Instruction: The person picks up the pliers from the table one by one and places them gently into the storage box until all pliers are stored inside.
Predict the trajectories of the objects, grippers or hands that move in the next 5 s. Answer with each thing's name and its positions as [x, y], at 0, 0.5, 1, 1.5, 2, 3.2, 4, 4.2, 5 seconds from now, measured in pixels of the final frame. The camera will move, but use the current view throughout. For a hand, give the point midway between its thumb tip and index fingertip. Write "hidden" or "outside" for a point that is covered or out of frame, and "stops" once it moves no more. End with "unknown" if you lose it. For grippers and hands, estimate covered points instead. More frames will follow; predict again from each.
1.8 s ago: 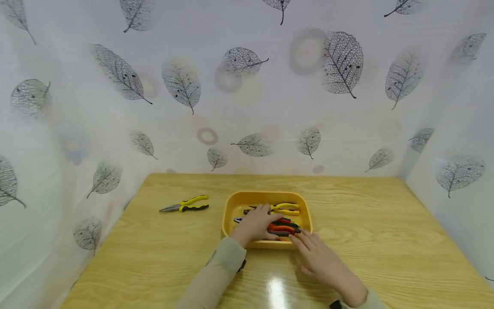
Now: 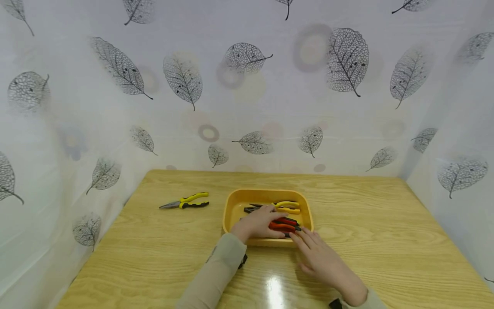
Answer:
left hand: [287, 226] [279, 222] [269, 217] [248, 208] [226, 200] [205, 200] [204, 201] [204, 202] [209, 201]

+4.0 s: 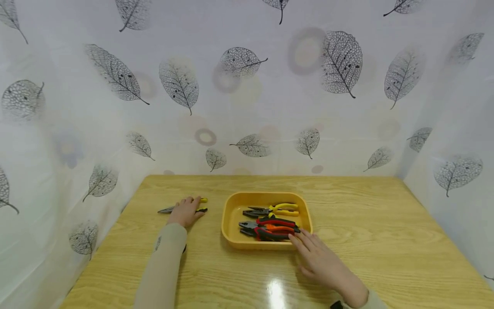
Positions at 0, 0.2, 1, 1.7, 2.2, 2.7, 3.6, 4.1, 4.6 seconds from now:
yellow and black needle-nose pliers: [185, 207] [185, 208] [189, 209] [198, 202] [214, 200] [232, 201] [252, 192] [261, 192] [266, 198]
left hand: [202, 205] [202, 206] [207, 204] [217, 198] [233, 199] [252, 201] [273, 196] [280, 197] [284, 204]

